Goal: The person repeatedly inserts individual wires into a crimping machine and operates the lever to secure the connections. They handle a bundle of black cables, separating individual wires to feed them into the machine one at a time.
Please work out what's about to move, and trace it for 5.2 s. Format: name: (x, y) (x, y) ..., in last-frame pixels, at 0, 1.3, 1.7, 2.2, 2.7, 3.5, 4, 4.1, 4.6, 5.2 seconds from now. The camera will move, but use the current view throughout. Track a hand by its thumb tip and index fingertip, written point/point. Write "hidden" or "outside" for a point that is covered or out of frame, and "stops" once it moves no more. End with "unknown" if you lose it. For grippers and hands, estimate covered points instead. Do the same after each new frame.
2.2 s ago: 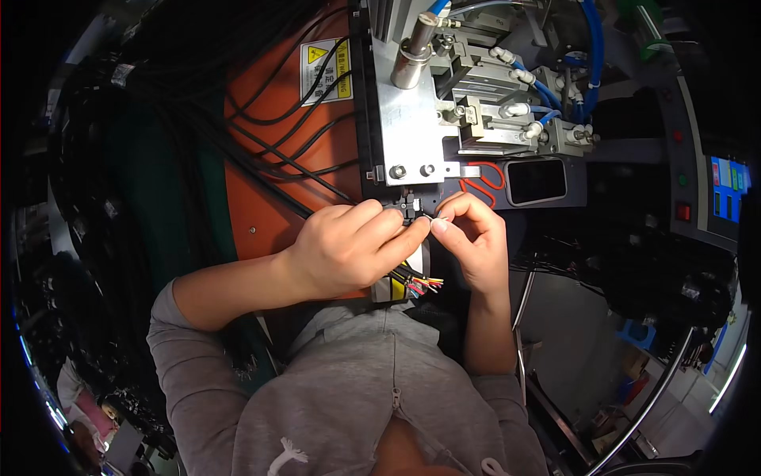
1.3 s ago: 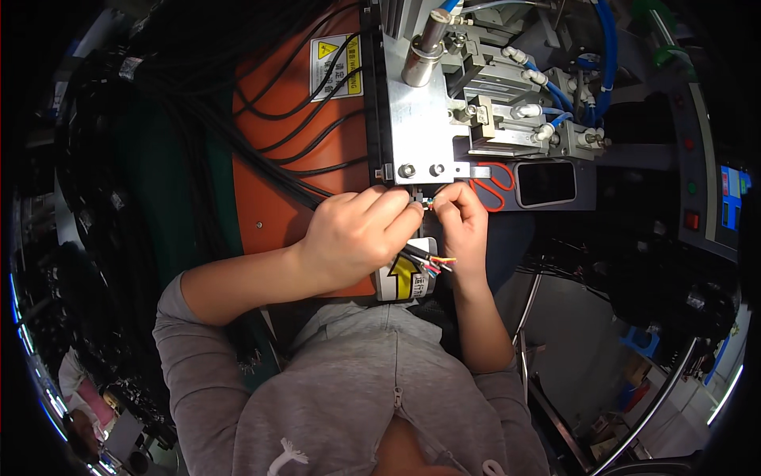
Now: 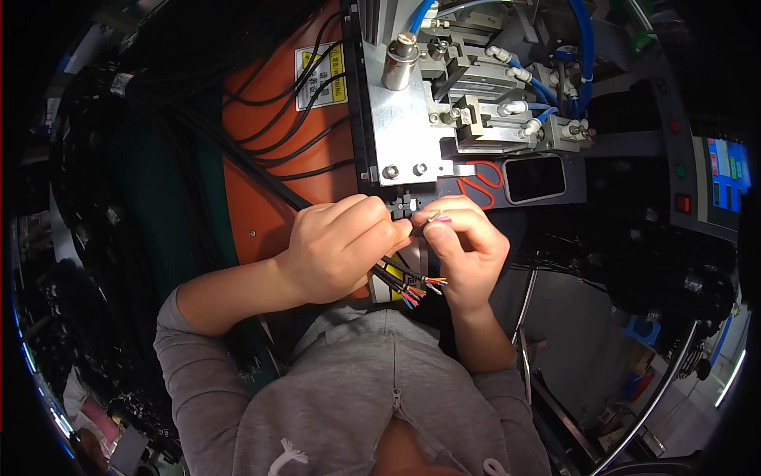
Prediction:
thin bunch of black cables: (276, 188) (277, 201) (269, 196) (270, 188) (271, 191) (272, 204) (267, 194) (265, 193) (266, 188) (268, 184)
left hand: (399, 237)/(395, 229) (386, 226)/(411, 205) (368, 223)/(373, 209) (397, 239)/(414, 218) (404, 242)/(402, 228) (383, 234)/(409, 209) (388, 221)/(403, 205) (382, 222)/(397, 207) (412, 249)/(435, 221) (393, 238)/(402, 227)
right hand: (413, 231)/(424, 220) (423, 203)/(426, 208) (426, 201)/(436, 196) (411, 239)/(435, 229) (424, 225)/(437, 215) (425, 208)/(431, 210) (428, 199)/(426, 206) (419, 200)/(424, 201) (432, 237)/(448, 229) (416, 225)/(422, 215)

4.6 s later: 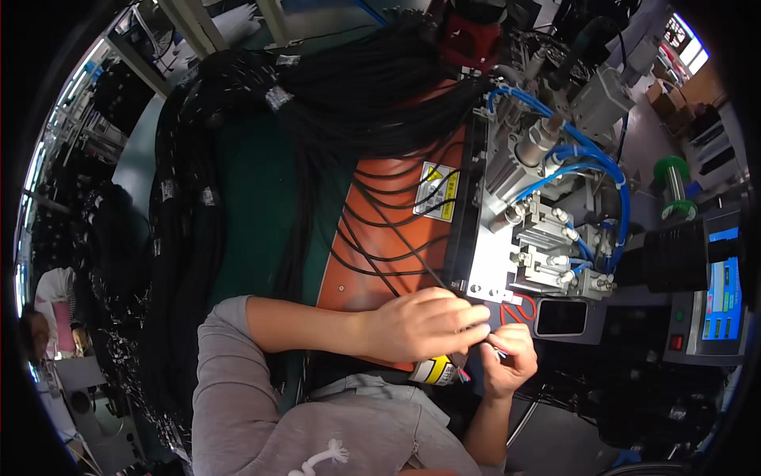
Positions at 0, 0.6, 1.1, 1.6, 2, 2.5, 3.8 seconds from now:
thin bunch of black cables: (371, 259) (374, 257) (378, 262) (369, 272) (370, 267) (365, 266) (411, 264)
left hand: (459, 345)/(486, 328) (448, 333)/(459, 327) (445, 329)/(459, 319) (442, 324)/(466, 315) (445, 324)/(463, 315) (424, 315)/(439, 301) (453, 338)/(467, 327)
right hand: (474, 341)/(489, 337) (467, 329)/(475, 323) (479, 326)/(488, 327) (475, 318)/(478, 322) (474, 315)/(473, 320) (446, 349)/(455, 336) (479, 345)/(487, 326)

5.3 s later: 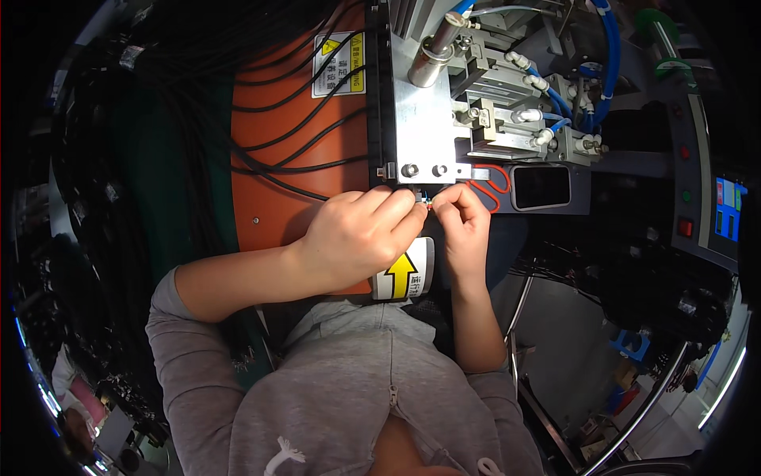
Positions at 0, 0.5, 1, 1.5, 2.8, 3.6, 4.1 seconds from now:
bundle of black cables with metal connectors: (226, 26) (226, 26) (226, 26) outside outside hidden hidden
left hand: (398, 224)/(419, 205) (381, 224)/(383, 215) (317, 19)/(315, 11) outside unknown
right hand: (433, 201)/(433, 206) (433, 195)/(438, 198) (516, 198)/(543, 184) (506, 270)/(508, 265) (490, 245)/(489, 242) stops

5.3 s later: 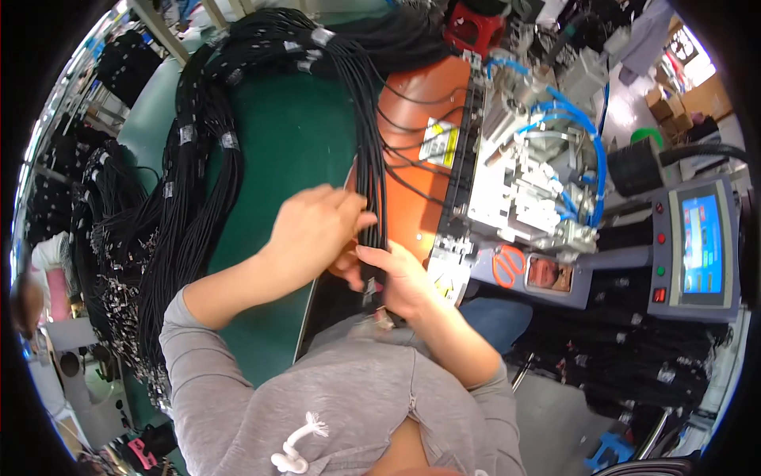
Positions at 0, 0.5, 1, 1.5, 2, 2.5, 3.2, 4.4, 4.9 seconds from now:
thick bunch of black cables with colored wire ends: (371, 190) (403, 188) (419, 187) (417, 187) (410, 189) (404, 199) (394, 199) (392, 179) (393, 169)
left hand: (358, 223)/(368, 191) (442, 269)/(461, 260) (451, 277)/(463, 266) (454, 275)/(465, 260) (450, 272)/(462, 257) (444, 268)/(470, 262) (440, 257)/(465, 249) (447, 264)/(452, 258) (461, 269)/(462, 257)
right hand: (359, 247)/(343, 230) (474, 296)/(481, 281) (468, 297)/(478, 289) (476, 275)/(501, 263) (474, 261)/(487, 261) (478, 268)/(477, 266) (471, 257)/(474, 261) (473, 279)/(479, 273) (481, 261)/(494, 255)

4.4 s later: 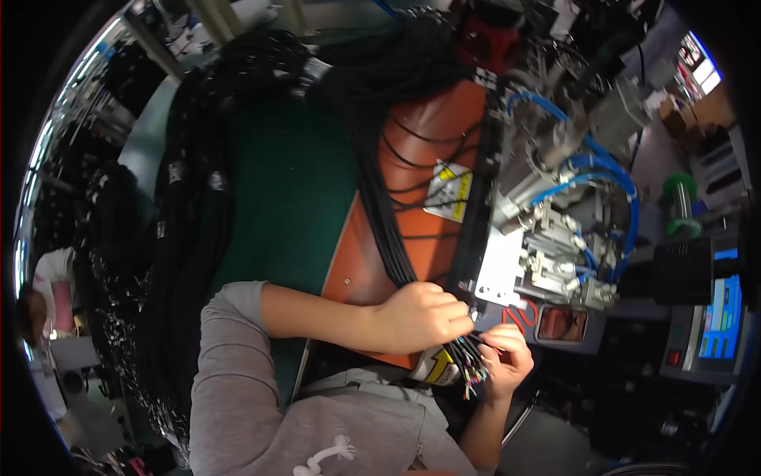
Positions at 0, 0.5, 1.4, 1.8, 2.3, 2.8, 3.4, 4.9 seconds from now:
thick bunch of black cables with colored wire ends: (390, 244) (393, 238) (391, 255) (384, 260) (389, 255) (387, 257) (381, 252) (398, 250)
left hand: (451, 330)/(457, 324) (465, 340)/(467, 328) (447, 334)/(473, 327) (451, 325)/(472, 317) (452, 322)/(464, 315) (452, 323)/(464, 316) (434, 314)/(448, 299) (461, 330)/(470, 323)
right hand: (479, 344)/(486, 339) (488, 329)/(502, 326) (484, 334)/(485, 333) (478, 320)/(480, 325) (481, 315)/(485, 317) (477, 319)/(482, 314) (455, 340)/(458, 323) (480, 328)/(492, 331)

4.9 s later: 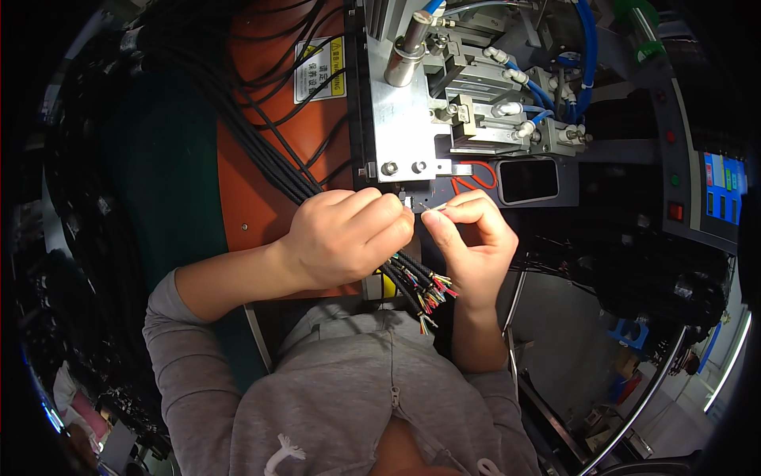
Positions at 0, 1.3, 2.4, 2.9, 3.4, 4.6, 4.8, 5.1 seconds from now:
thick bunch of black cables with colored wire ends: (276, 167) (275, 181) (266, 170) (274, 167) (273, 169) (271, 188) (273, 187) (272, 177)
left hand: (397, 229)/(403, 217) (384, 222)/(408, 205) (371, 224)/(381, 208) (399, 238)/(410, 217) (390, 231)/(398, 216) (381, 227)/(405, 206) (382, 223)/(407, 204) (383, 219)/(400, 205)
right hand: (421, 218)/(437, 217) (420, 201)/(423, 204) (415, 269)/(409, 250) (425, 232)/(452, 210) (419, 211)/(437, 213) (419, 208)/(426, 213) (420, 202)/(425, 206) (419, 198)/(416, 201)

